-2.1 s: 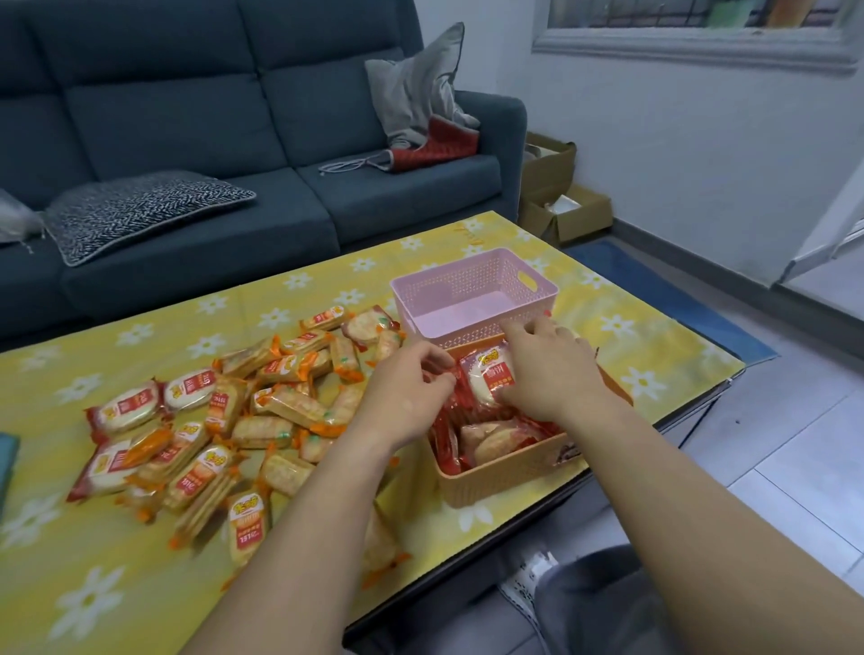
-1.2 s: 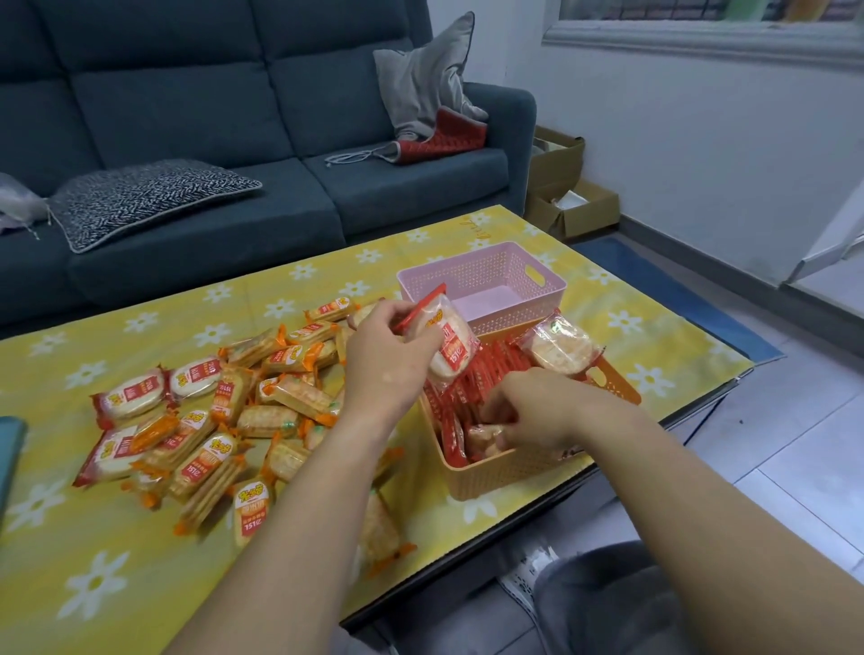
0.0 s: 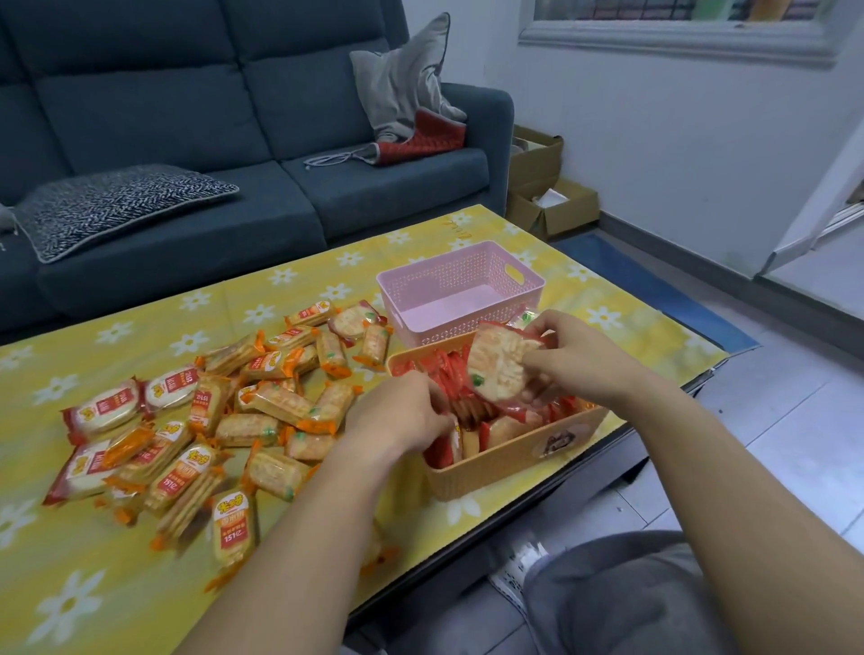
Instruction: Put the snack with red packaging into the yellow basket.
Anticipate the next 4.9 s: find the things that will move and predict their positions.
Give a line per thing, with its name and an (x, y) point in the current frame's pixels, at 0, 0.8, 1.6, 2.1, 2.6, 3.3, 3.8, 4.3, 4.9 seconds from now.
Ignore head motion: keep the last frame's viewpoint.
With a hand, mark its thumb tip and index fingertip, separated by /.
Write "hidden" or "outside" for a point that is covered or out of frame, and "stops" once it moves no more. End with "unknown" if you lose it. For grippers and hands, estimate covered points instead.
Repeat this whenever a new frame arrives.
red-wrapped round rice cracker: (499, 362) (458, 395) (460, 418) (463, 414) (463, 415) (459, 424) hidden hidden hidden
red-wrapped round rice cracker: (508, 429) hidden (497, 427) (516, 391) (501, 402) (488, 414) (483, 416) (495, 422) (477, 420)
red-wrapped round rice cracker: hidden hidden hidden hidden hidden hidden hidden (512, 417) (521, 385)
left hand: (451, 416)/(448, 417) (443, 403)/(442, 397) (457, 382)/(454, 383) (437, 374)/(444, 380) (449, 366)/(454, 372) (455, 382)/(451, 396) (473, 380)/(480, 375) (486, 402)/(483, 394) (473, 373)/(487, 347)
right hand: (531, 364)/(523, 345) (459, 432)/(476, 411) (505, 427)/(489, 407) (516, 369)/(505, 361) (510, 412)/(500, 372) (505, 407)/(467, 394) (487, 443)/(483, 402) (510, 423)/(512, 406) (539, 354)/(522, 351)

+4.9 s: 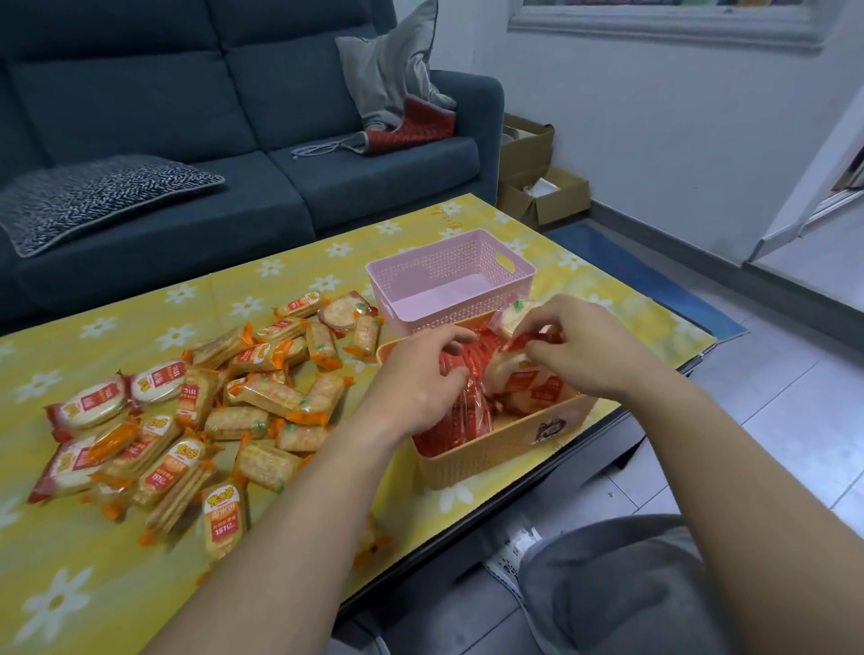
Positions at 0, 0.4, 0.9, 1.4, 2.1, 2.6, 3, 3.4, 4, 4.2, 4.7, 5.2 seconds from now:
red-wrapped round rice cracker: (512, 373) (495, 400) (496, 408) (496, 409) (494, 405) hidden hidden hidden hidden hidden hidden hidden
red-wrapped round rice cracker: (518, 317) (518, 317) (526, 321) (534, 329) (536, 360) (514, 380) (516, 392) hidden hidden hidden hidden hidden
red-wrapped round rice cracker: (540, 393) (540, 393) (540, 393) (540, 393) hidden hidden hidden (541, 389) (537, 383) (527, 390) (518, 388) (504, 395)
left hand: (464, 362)/(478, 335) (474, 399)/(485, 397) (501, 413)/(492, 391) (493, 394)/(490, 396) (485, 385)/(471, 394) (496, 378)/(461, 391) (503, 375)/(513, 355) (518, 397)/(499, 386) (525, 399)/(501, 381) (525, 398)/(503, 381) (523, 395)/(501, 378) (490, 389)/(492, 355)
right hand: (530, 341)/(513, 338) (524, 372)/(496, 393) (545, 317)/(532, 303) (542, 340)/(541, 298) (540, 372)/(565, 363) (495, 373)/(526, 380) (516, 373)/(529, 391) (550, 387)/(552, 363) (569, 348)/(529, 364) (553, 353)/(522, 371) (519, 375)/(511, 357) (524, 380)/(525, 387)

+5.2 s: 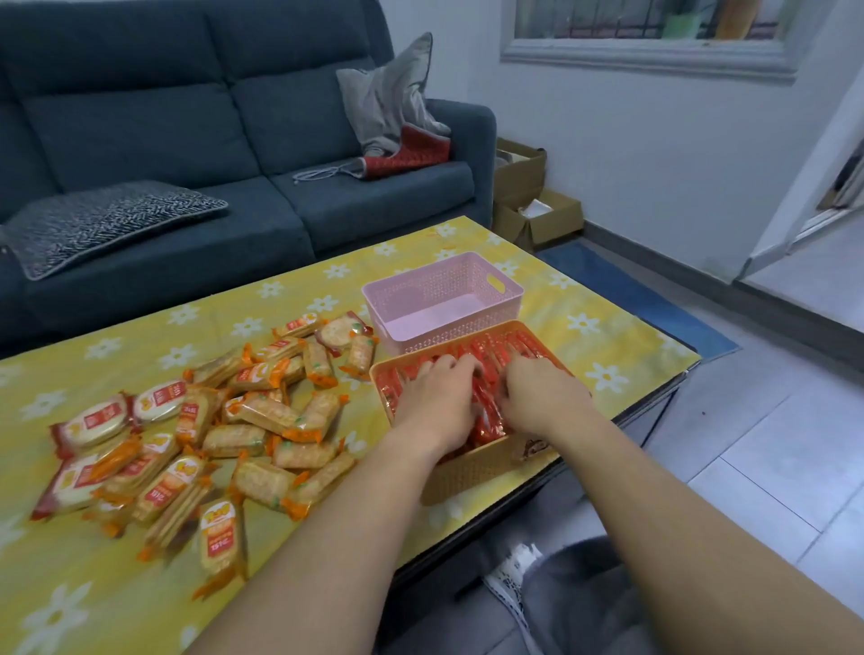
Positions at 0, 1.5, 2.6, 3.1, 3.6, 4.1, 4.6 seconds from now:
red-wrapped round rice cracker: (340, 332) (317, 332) (55, 467) (40, 372) (389, 283) (494, 366) (512, 330)
red-wrapped round rice cracker: (159, 400) (151, 383) outside outside (309, 295) (449, 370) (457, 368)
red-wrapped round rice cracker: (93, 423) (44, 432) outside outside (311, 326) (450, 386) (466, 378)
red-wrapped round rice cracker: (78, 479) (78, 479) (78, 479) (31, 402) (370, 322) (483, 388) hidden
left hand: (478, 406)/(480, 373) (173, 406)/(126, 376) (12, 477)/(20, 481) outside (326, 296)/(295, 296) (420, 334)/(399, 326) (455, 358)/(447, 327)
right hand: (510, 397)/(511, 404) (321, 337)/(331, 314) (66, 451)/(97, 449) (43, 345)/(71, 336) (371, 259)/(417, 258) (504, 310)/(504, 317) (486, 362)/(506, 290)

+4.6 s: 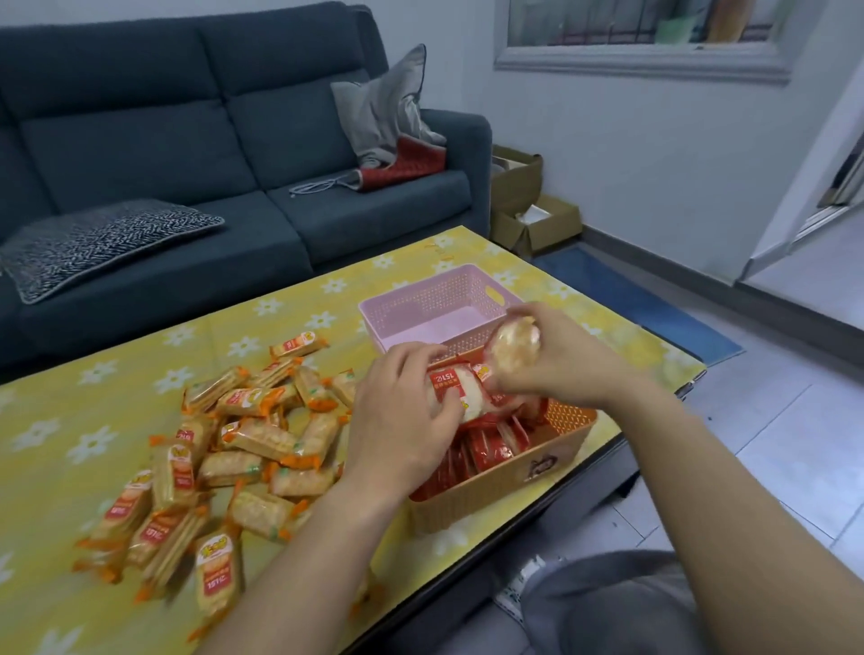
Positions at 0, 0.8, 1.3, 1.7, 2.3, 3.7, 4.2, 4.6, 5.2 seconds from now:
red-wrapped round rice cracker: (512, 348) (562, 382) (543, 374) (518, 400) hidden hidden hidden hidden hidden
red-wrapped round rice cracker: (456, 392) (502, 379) (478, 357) (476, 353) (513, 368) (541, 396) (542, 417) hidden hidden
red-wrapped round rice cracker: (466, 405) hidden hidden hidden hidden (461, 391) (463, 357) (520, 360) (562, 346)
left hand: (454, 382)/(445, 348) (509, 408)/(476, 373) (485, 376)/(473, 378) (482, 371)/(473, 375) (531, 411)/(505, 387) (487, 413)/(452, 362) (485, 384)/(453, 319) (541, 400)/(506, 306) (581, 380)/(568, 357)
right hand: (487, 385)/(504, 307) (535, 354)/(576, 354) (550, 345)/(569, 349) (515, 386)/(530, 382) (534, 364)/(530, 359) (547, 365)/(553, 358) (559, 412)/(564, 424) (552, 322)/(534, 346) (547, 322)/(561, 362)

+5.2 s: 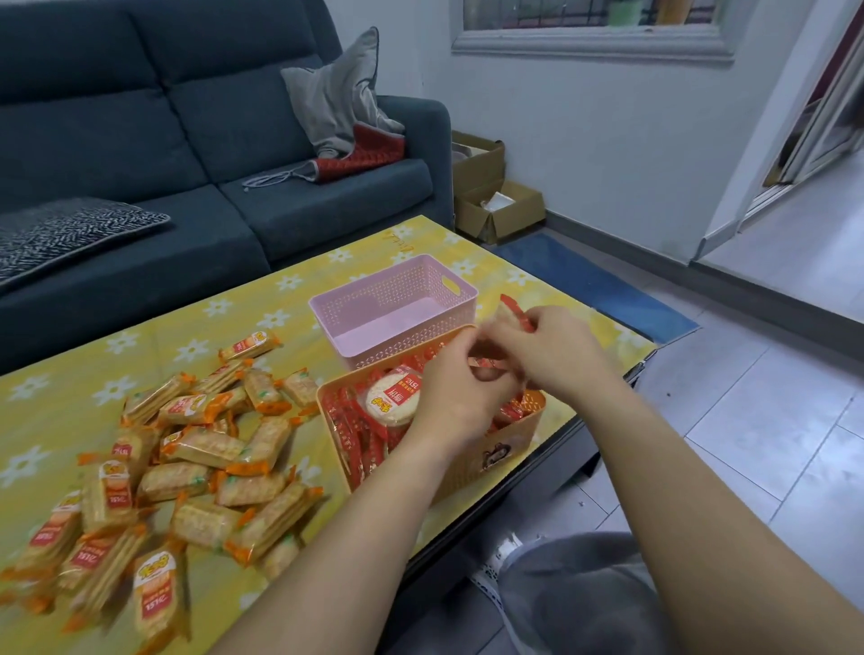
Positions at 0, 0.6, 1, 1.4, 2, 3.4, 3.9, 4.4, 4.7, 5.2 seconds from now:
red-wrapped round rice cracker: (505, 335) (513, 375) (498, 391) hidden hidden hidden hidden hidden hidden hidden
red-wrapped round rice cracker: (394, 396) (394, 396) (394, 396) (400, 390) (473, 333) (505, 382) (503, 397) hidden hidden hidden
left hand: (524, 368)/(511, 345) (475, 387)/(501, 379) (466, 392)/(495, 389) (421, 419)/(393, 360) (468, 352)/(461, 326) (487, 383)/(512, 383) (492, 393)/(516, 391) (317, 395)/(338, 395) (167, 489)/(166, 445) (95, 476)/(84, 453)
right hand: (488, 311)/(506, 351) (523, 354)/(515, 342) (498, 369)/(510, 361) (528, 385)/(515, 394) (507, 327)/(506, 310) (504, 363)/(527, 362) (501, 385)/(505, 389) (357, 405)/(350, 403) (190, 455)/(182, 414) (176, 429)/(196, 395)

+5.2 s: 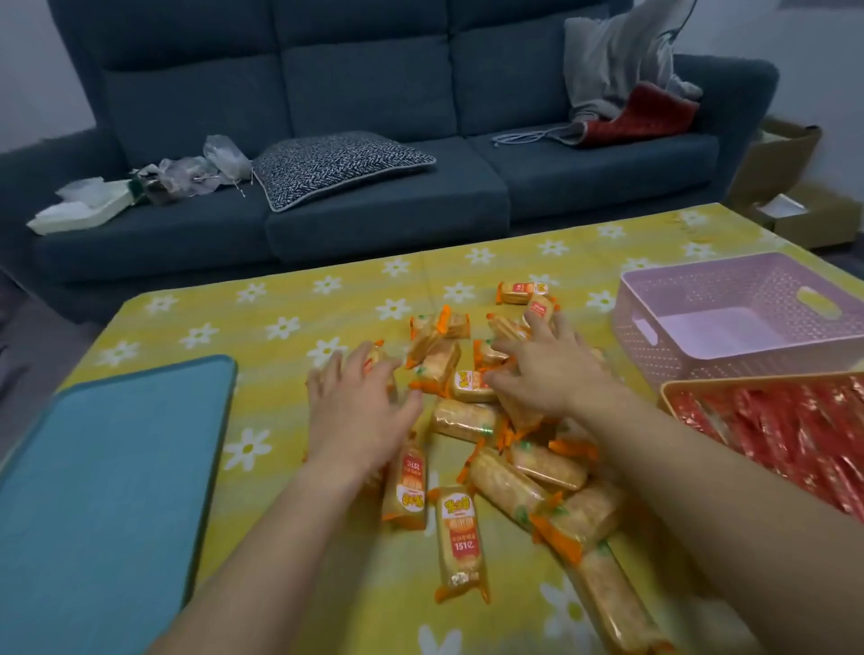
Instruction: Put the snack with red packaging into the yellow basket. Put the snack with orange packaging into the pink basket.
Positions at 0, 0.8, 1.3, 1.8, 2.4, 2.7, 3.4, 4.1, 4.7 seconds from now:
yellow plastic basket: (790, 439) (837, 438) (594, 195) (745, 295) (758, 306) stops
pink plastic basket: (740, 321) (740, 321) (756, 331) outside outside stops
bunch of orange-wrapped snacks: (533, 497) (533, 497) (533, 497) (533, 497) (547, 511) (549, 504) (487, 473) (552, 429) outside
left hand: (416, 392)/(400, 364) (717, 445)/(720, 455) (536, 259)/(539, 257) (654, 309)/(655, 314) (484, 532)/(523, 488) (522, 490)/(504, 444) (452, 489)/(406, 441) (554, 403)/(517, 404) outside/(787, 342)
right hand: (482, 372)/(490, 341) outside (694, 355)/(701, 354) (771, 437)/(778, 431) (588, 547)/(570, 481) (598, 514)/(611, 480) (531, 483)/(517, 441) (541, 420)/(563, 394) outside

